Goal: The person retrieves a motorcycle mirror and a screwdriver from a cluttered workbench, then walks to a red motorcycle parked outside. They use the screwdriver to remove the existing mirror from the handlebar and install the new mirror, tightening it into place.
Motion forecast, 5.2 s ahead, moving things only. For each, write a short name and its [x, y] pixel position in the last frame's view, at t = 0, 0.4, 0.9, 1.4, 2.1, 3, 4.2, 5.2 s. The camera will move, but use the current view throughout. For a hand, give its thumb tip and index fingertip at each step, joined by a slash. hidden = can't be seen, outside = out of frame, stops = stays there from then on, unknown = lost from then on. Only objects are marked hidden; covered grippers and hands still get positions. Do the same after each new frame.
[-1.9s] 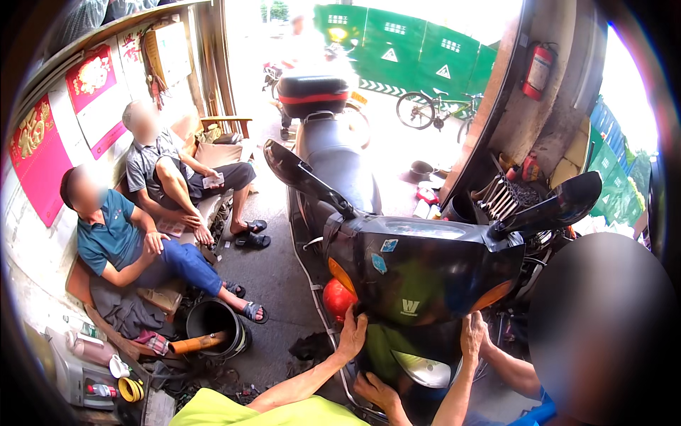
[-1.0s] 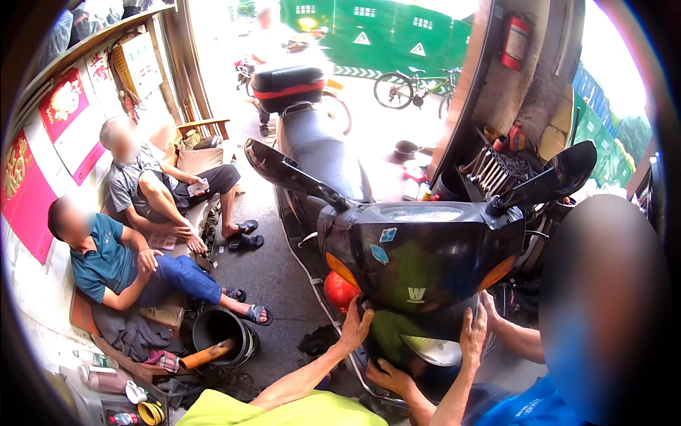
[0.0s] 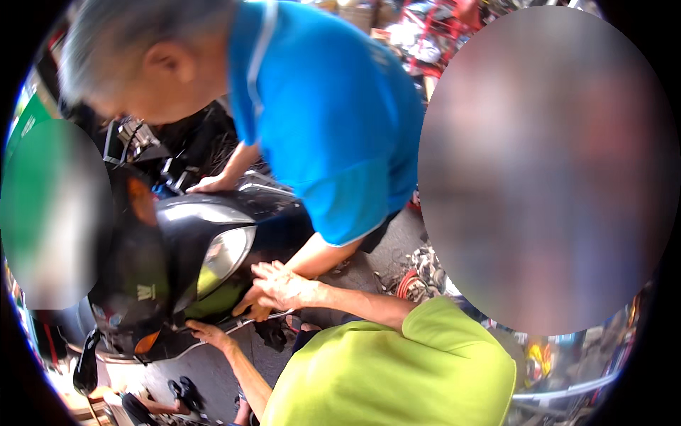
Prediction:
left hand: [187, 321]/[192, 321] [210, 319]/[208, 318] [289, 332]/[287, 338] [358, 279]/[348, 288] [387, 131]/[403, 125] [321, 96]/[326, 91] [312, 126]/[314, 119] [310, 128]/[312, 123]
right hand: [262, 302]/[263, 289] [338, 312]/[336, 303] [396, 263]/[403, 256] [420, 201]/[422, 199] [392, 125]/[387, 126] [339, 98]/[333, 95] [244, 24]/[233, 11] [247, 35]/[236, 30]

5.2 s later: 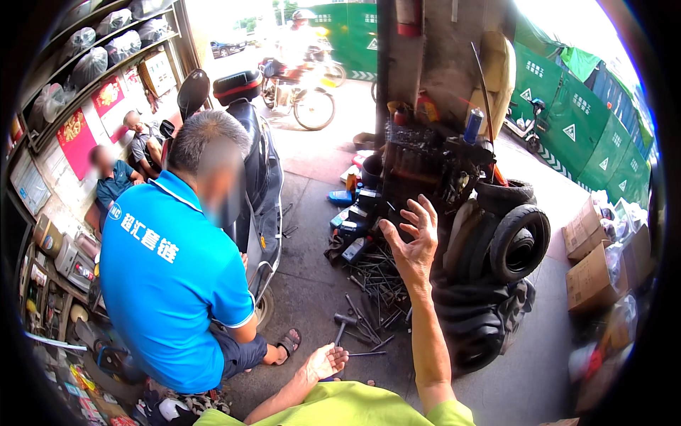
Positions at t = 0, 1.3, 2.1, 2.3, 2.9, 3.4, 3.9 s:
left hand: [330, 344]/[340, 349] [531, 416]/[542, 409] [593, 370]/[595, 366] [591, 385]/[593, 383] unknown
right hand: [382, 223]/[409, 201] [542, 404]/[539, 392] unknown

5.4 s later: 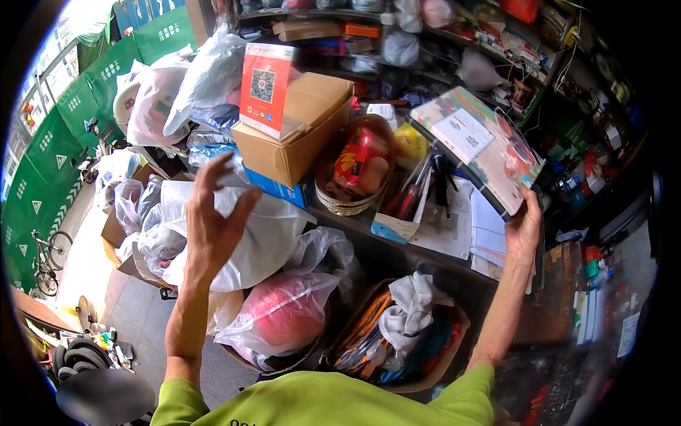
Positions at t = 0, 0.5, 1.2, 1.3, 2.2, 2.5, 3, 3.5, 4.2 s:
pastel notebook with white label: [476, 149] [490, 219] [487, 219] [488, 219] [483, 219] stops
red QR code sign: [265, 89] [267, 83] [277, 78] [279, 77] [279, 80] [266, 74] [242, 53] [230, 55] [272, 62]
left hand: [255, 189]/[231, 152] [300, 132]/[242, 73] [296, 130]/[256, 67] [297, 129]/[258, 68] [303, 134]/[256, 69] [300, 122]/[245, 67] [276, 77]/[239, 66] [261, 67]/[252, 80] [301, 108]/[252, 58]
right hand: [526, 188]/[519, 179] [513, 252]/[509, 250] [501, 251]/[499, 268] [503, 254]/[514, 268] [329, 102]/[330, 100] [332, 98]/[332, 94] [334, 101]/[334, 99] [302, 111]/[310, 87] [430, 86]/[417, 82]

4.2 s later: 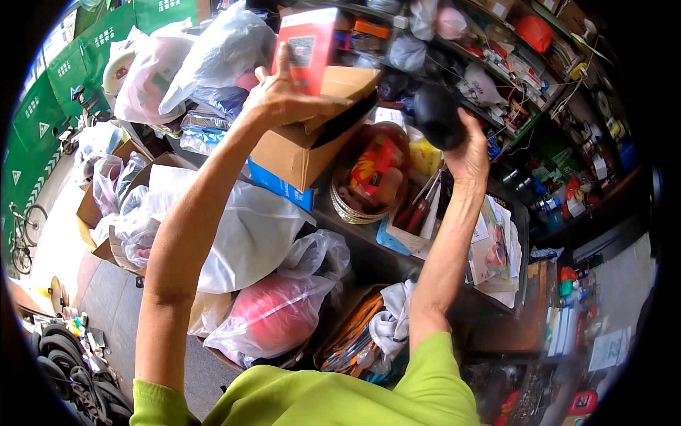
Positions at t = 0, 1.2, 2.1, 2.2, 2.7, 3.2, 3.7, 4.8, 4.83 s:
black round motorcycle mirror: [438, 117] [394, 238] [343, 330] [329, 329] [292, 324] [302, 331] [254, 340] [161, 389] [156, 390]
pastel notebook with white label: [492, 243] [492, 243] [477, 238] [476, 237] [477, 238] [509, 217] [420, 100] hidden hidden
red QR code sign: [304, 51] [324, 71] [319, 71] [319, 71] [319, 71] [319, 71] [319, 71] hidden hidden
left hand: [328, 108]/[279, 42] [329, 133]/[288, 60] [334, 314]/[341, 311] [321, 314]/[330, 311] [279, 311]/[285, 307] [289, 319]/[297, 315] [236, 332]/[243, 325] [145, 387]/[148, 374] [141, 389]/[143, 376]
right hand: [460, 109]/[446, 102] [399, 194]/[391, 184] [483, 273]/[477, 277] [480, 266]/[474, 271] [481, 270]/[479, 268] [519, 257]/[514, 253] [447, 138]/[440, 134] [128, 334]/[123, 312] [129, 350]/[123, 330]

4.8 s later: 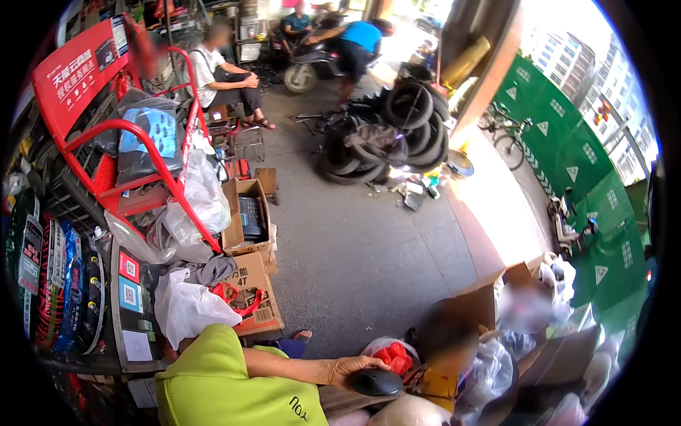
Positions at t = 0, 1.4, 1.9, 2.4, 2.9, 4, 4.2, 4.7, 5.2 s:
black round motorcycle mirror: [375, 382] [315, 122] [280, 91] [271, 77] [256, 77] [264, 68] [266, 68] [264, 66] [270, 84]
left hand: [388, 364]/[395, 376] [298, 117]/[310, 116] [268, 93]/[275, 93] [265, 83]/[266, 80] [245, 78]/[249, 78] [252, 68]/[255, 71] [256, 67]/[256, 70] [261, 62]/[261, 68] [268, 75]/[262, 96]
right hand: [430, 418]/[445, 405] [323, 129]/[321, 116] [285, 89]/[282, 84] [268, 73]/[263, 72] [261, 76]/[254, 74] [271, 66]/[263, 64] [270, 67]/[263, 66] [269, 69]/[265, 64] [276, 85]/[264, 81]

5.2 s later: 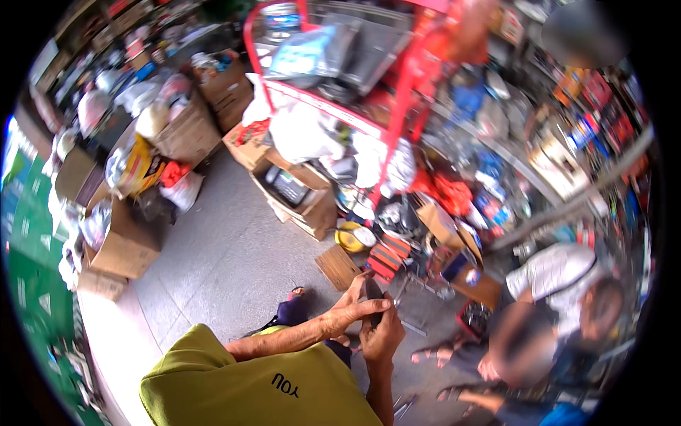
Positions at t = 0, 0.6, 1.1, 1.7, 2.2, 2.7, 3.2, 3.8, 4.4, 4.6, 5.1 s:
black round motorcycle mirror: [371, 301] [159, 224] [154, 156] [144, 118] [149, 85] [159, 91] [158, 87] [159, 85] [130, 107] [131, 119] [144, 123]
red-handled screwdriver: hidden hidden hidden hidden hidden hidden [173, 36] [158, 44] [140, 95] [134, 109] [135, 124]
left hand: [380, 302]/[368, 275] [147, 219]/[160, 225] [138, 161]/[155, 153] [131, 124]/[145, 114] [138, 91]/[151, 83] [149, 95]/[157, 93] [148, 90]/[156, 88] [149, 92]/[155, 86] [126, 108]/[121, 115] [130, 119]/[122, 127] [149, 113]/[136, 134]
right hand: [362, 315]/[385, 294] [214, 205]/[216, 201] [208, 148]/[210, 147] [185, 106]/[187, 106] [174, 47]/[176, 48] [172, 48]/[174, 48] [173, 34]/[172, 37] [161, 49]/[160, 51] [145, 84]/[138, 87] [136, 98]/[130, 101] [128, 119]/[124, 122]

